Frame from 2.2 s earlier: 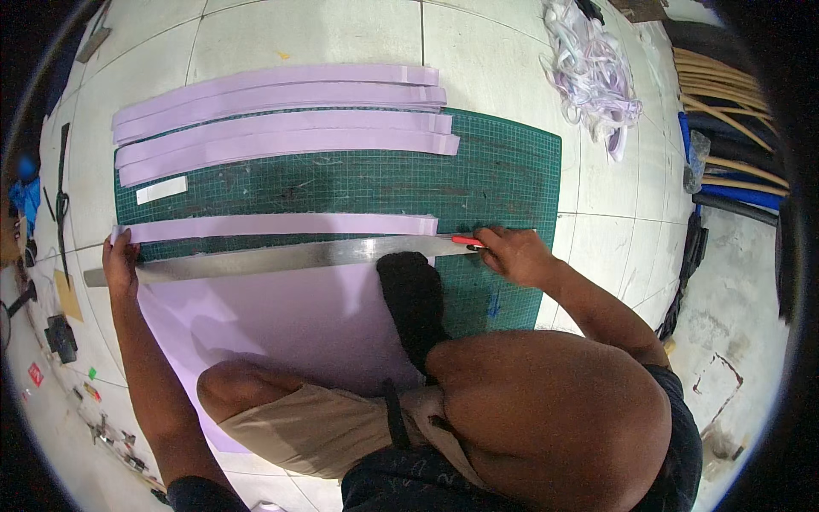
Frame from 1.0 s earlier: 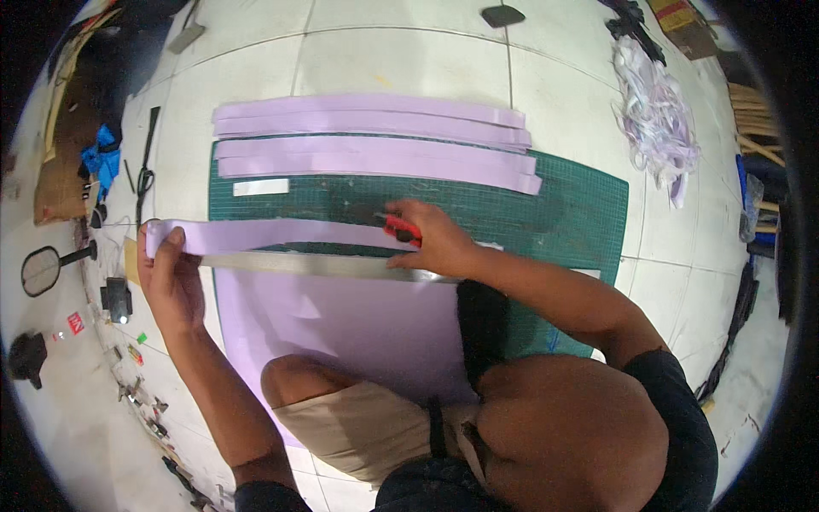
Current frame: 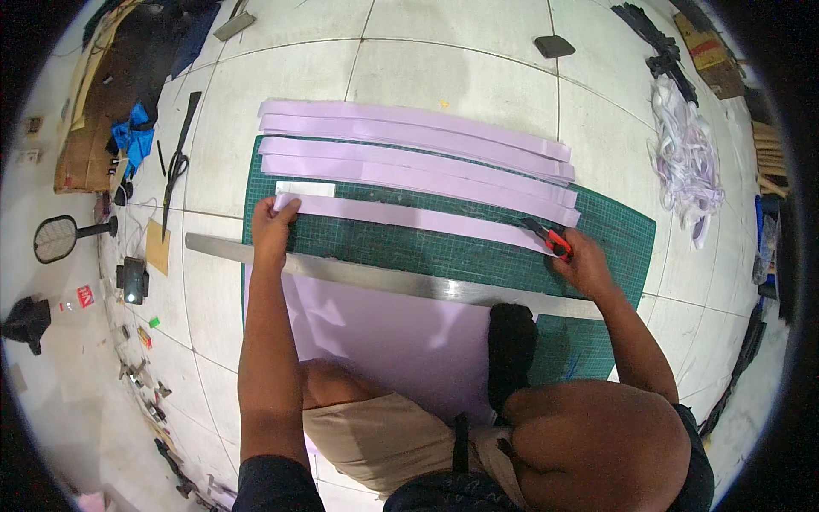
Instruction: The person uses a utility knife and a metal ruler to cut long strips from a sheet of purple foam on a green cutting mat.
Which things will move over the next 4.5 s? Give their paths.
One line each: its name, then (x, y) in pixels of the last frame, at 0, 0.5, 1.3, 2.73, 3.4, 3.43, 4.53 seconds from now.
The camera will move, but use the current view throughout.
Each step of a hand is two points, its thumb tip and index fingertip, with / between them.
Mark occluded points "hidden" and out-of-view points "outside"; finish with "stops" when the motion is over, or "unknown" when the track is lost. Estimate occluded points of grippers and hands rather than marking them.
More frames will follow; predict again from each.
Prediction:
red utility knife: (554, 241) (563, 241) (557, 241) (595, 280) (572, 298) (569, 299) (558, 310)
long metal ruler: (394, 280) (394, 280) (394, 280) (415, 285) (390, 280) (388, 281) (412, 300)
small white rectangular gauge: (306, 188) (320, 186) (265, 191) (242, 193) stops
purple foam strip: (420, 219) (426, 218) (419, 220) (429, 198) stops
left hand: (297, 200)/(289, 201) (298, 184)/(288, 189) (285, 197)/(236, 196) (270, 254)/(246, 244) (292, 274)/(266, 262) (291, 275)/(266, 263) (312, 276)/(270, 258)
right hand: (556, 265)/(565, 245) (561, 265)/(569, 248) (556, 266)/(566, 246) (581, 296)/(593, 281) (558, 322)/(572, 300) (557, 324)/(571, 301) (544, 327)/(560, 310)

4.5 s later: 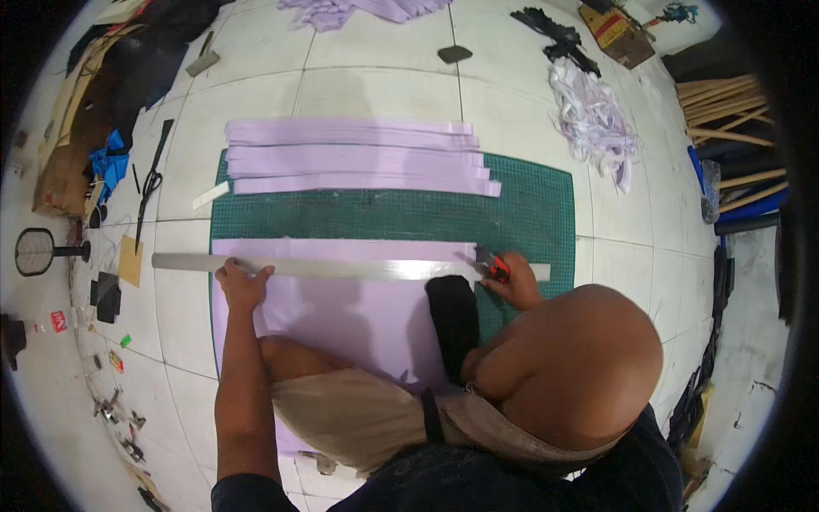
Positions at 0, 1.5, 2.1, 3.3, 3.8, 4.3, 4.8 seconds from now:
red utility knife: (496, 266) (196, 212) (234, 157) (516, 205) (479, 216) (512, 235) (498, 194)
long metal ruler: (358, 269) (316, 296) (346, 284) (357, 251) (362, 262) (362, 268) (365, 269)
small white rectangular gauge: (210, 195) (198, 197) (255, 186) (493, 224) (486, 243) (485, 238) (481, 225)
left hand: (271, 269)/(233, 258) (276, 281)/(235, 276) (267, 275)/(229, 274) (276, 266)/(231, 258) (272, 271)/(228, 261) stops
right hand: (487, 285)/(498, 267) (211, 204)/(213, 201) (233, 188)/(229, 165) (497, 214)/(504, 201) (482, 232)/(483, 218) (498, 254)/(509, 235) (488, 210)/(489, 197)

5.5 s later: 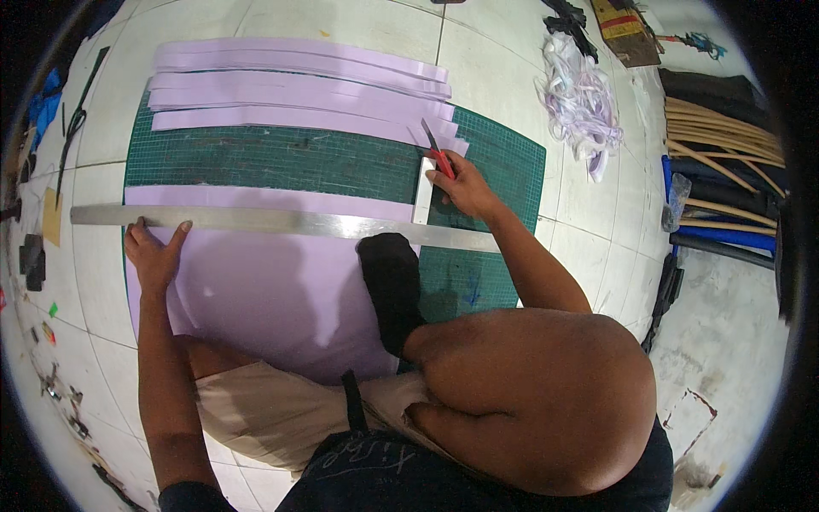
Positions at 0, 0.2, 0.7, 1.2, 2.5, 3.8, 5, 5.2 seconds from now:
red utility knife: (442, 160) (445, 159) (389, 119) (162, 126) (162, 129) (448, 165) (175, 197) (154, 204)
long metal ruler: (292, 223) (295, 220) (246, 219) (171, 221) (162, 219) (295, 219) (96, 211) (96, 211)
small white rectangular gauge: (424, 191) (427, 189) (357, 163) (114, 182) (118, 180) (427, 191) (442, 168) (442, 168)
left hand: (184, 228)/(137, 219) (186, 227)/(138, 217) (195, 229)/(145, 218) (202, 225)/(148, 216) (204, 226)/(151, 217) (154, 220)/(130, 206) (164, 226)/(121, 207) (166, 226)/(121, 205)
right hand: (427, 174)/(428, 159) (430, 173)/(431, 159) (372, 144)/(377, 128) (151, 148)/(160, 130) (151, 150)/(161, 132) (434, 171)/(438, 157) (199, 203)/(203, 190) (178, 211)/(177, 201)

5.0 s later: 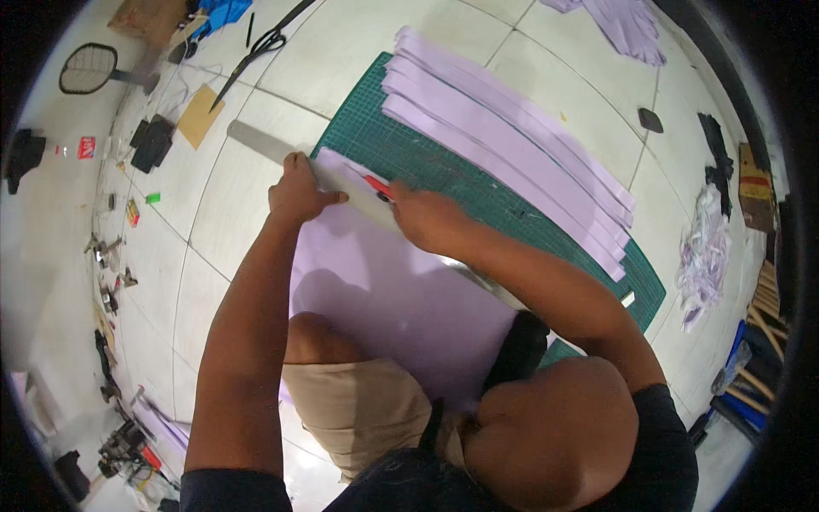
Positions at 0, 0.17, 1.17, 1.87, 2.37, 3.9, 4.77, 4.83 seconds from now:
red utility knife: (377, 186) (349, 177) (335, 171) (505, 274) (593, 342) (368, 185) (602, 340) (606, 336)
left hand: (342, 199)/(299, 154) (345, 201)/(301, 152) (343, 199)/(325, 149) (335, 194)/(319, 142) (330, 191)/(318, 141) (343, 198)/(327, 147) (333, 189)/(318, 140) (336, 190)/(319, 140)
right hand: (402, 207)/(408, 195) (374, 200)/(375, 189) (355, 193)/(359, 181) (525, 296)/(524, 282) (605, 357)/(606, 346) (392, 206)/(393, 197) (613, 352)/(615, 342) (615, 349)/(618, 337)

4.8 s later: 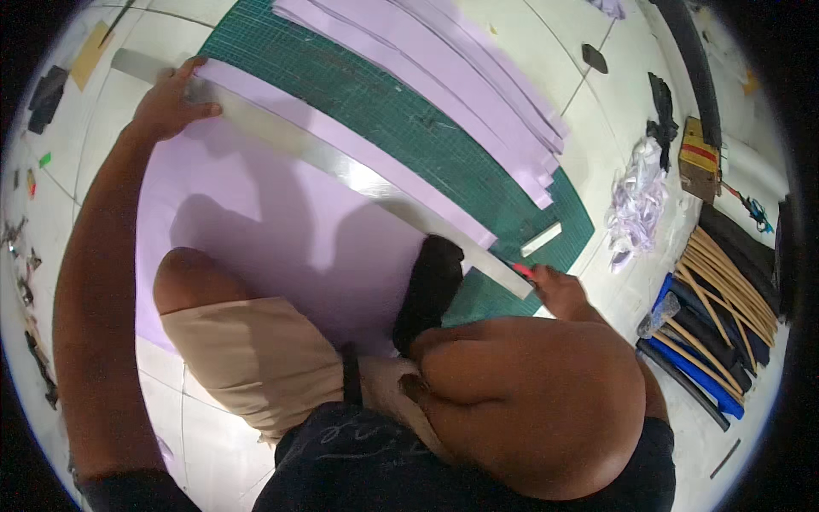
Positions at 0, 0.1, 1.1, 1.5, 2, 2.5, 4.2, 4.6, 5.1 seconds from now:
red utility knife: (522, 271) (527, 267) (215, 88) (216, 89) (298, 136) (510, 269) (322, 139) (520, 279) (342, 140)
left hand: (206, 112)/(194, 59) (210, 112)/(196, 59) (218, 118)/(189, 58) (218, 118)/(201, 63) (194, 120)/(185, 67) (205, 111)/(193, 58) (210, 115)/(198, 57) (209, 112)/(196, 58) (207, 77)/(188, 71)
right hand: (534, 285)/(536, 273) (537, 282)/(540, 269) (234, 106)/(245, 96) (238, 108)/(245, 97) (324, 155)/(320, 142) (522, 286)/(521, 273) (350, 161)/(348, 149) (537, 293)/(533, 283) (364, 166)/(375, 155)

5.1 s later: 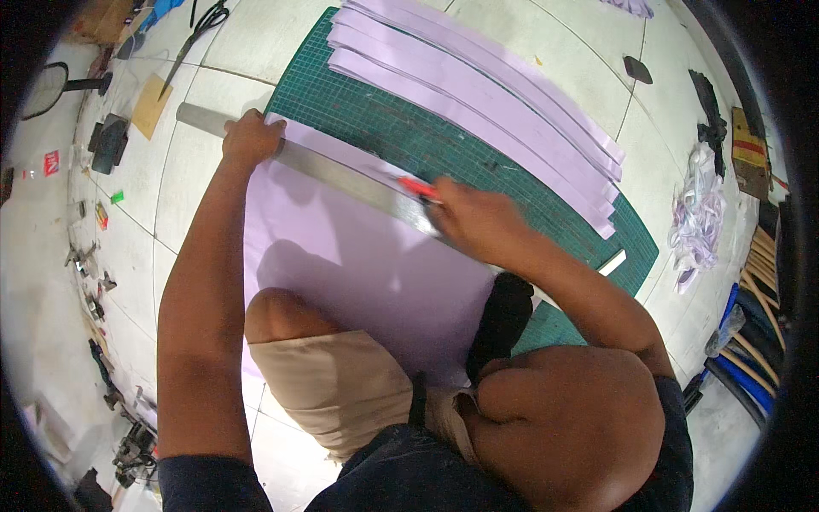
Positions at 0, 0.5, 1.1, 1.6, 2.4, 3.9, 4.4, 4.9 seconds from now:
red utility knife: (418, 188) (285, 143) (329, 159) (554, 284) (477, 189) (647, 98) (661, 118) (655, 105)
purple foam strip: (388, 173) (388, 173) (388, 173) (388, 173) (414, 158) (467, 175) stops
left hand: (280, 126)/(259, 120) (252, 147)/(265, 125) (248, 144)/(266, 124) (271, 127)/(263, 118) (244, 25)/(243, 11) (289, 163)/(252, 150) (293, 161)/(258, 148) unknown
right hand: (440, 213)/(450, 201) (315, 164)/(316, 150) (356, 174)/(356, 165) (568, 300)/(574, 290) (450, 226)/(476, 188) (648, 99)/(635, 108) (655, 112)/(650, 119) (646, 107)/(649, 99)

